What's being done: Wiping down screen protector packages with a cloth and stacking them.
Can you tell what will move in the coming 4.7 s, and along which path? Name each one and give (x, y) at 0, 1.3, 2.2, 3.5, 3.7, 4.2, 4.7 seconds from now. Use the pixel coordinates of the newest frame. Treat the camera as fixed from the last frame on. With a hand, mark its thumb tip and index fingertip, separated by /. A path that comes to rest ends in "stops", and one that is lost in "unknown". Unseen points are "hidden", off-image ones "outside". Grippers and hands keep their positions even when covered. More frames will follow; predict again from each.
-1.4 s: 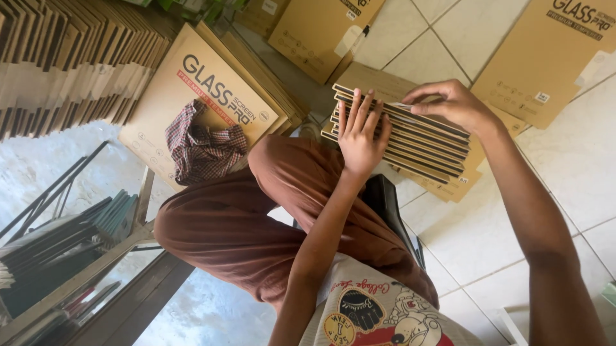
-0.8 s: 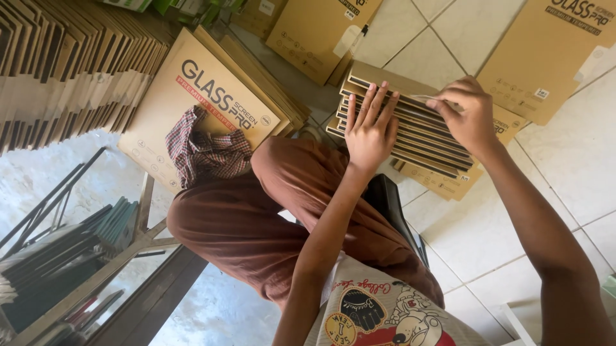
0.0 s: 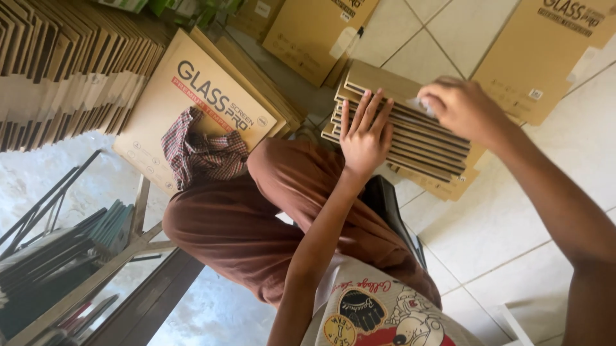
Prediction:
left hand: (386, 118)/(390, 97) (392, 115)/(392, 94) (392, 119)/(392, 99) (388, 110)/(392, 80) (386, 108)/(393, 79) (386, 109)/(393, 81) (394, 105)/(400, 74)
right hand: (425, 99)/(421, 97) (425, 111)/(423, 104) (404, 90)/(409, 95) (421, 113)/(419, 104) (419, 115)/(416, 105) (412, 109)/(419, 107) (425, 117)/(431, 108)

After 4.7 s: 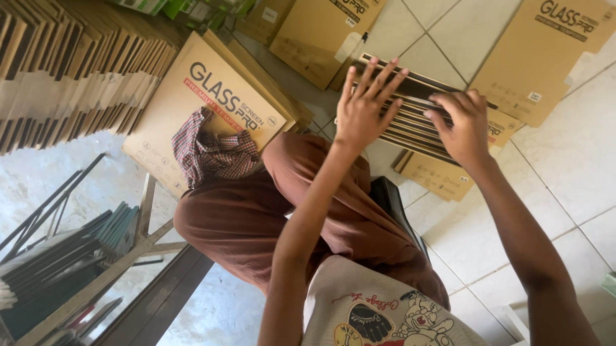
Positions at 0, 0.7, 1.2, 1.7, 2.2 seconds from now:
left hand: (400, 99)/(406, 68) (397, 88)/(411, 60) (394, 86)/(411, 59) (390, 95)/(406, 65) (384, 95)/(400, 69)
right hand: (429, 110)/(435, 101) (431, 99)/(428, 95) (432, 106)/(428, 97) (405, 96)/(405, 95) (403, 101)/(410, 96)

